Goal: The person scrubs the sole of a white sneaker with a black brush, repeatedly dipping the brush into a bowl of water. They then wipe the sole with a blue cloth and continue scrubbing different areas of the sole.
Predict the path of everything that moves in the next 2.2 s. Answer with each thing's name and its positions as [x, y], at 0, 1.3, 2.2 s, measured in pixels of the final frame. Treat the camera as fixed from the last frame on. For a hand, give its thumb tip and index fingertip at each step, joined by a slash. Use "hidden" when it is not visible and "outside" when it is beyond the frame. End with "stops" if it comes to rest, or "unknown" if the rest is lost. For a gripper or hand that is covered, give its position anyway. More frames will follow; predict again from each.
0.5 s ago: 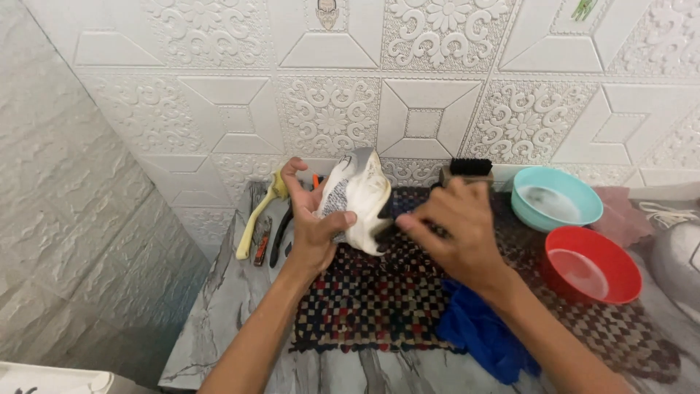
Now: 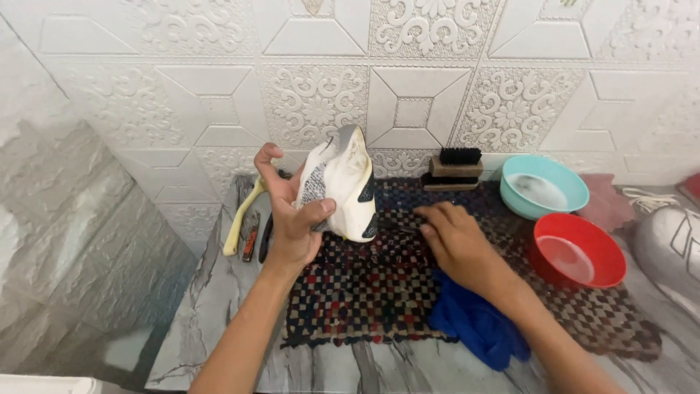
white sneaker: [340, 186] [356, 187] [375, 188]
black scrubbing brush: [411, 229] hidden [434, 248]
blue cloth: [477, 321] [402, 260] [433, 317]
left hand: [333, 202]/[280, 154] [352, 209]/[299, 165] [384, 240]/[331, 188]
right hand: [423, 224]/[417, 213] [435, 247]/[436, 223] [460, 247]/[437, 218]

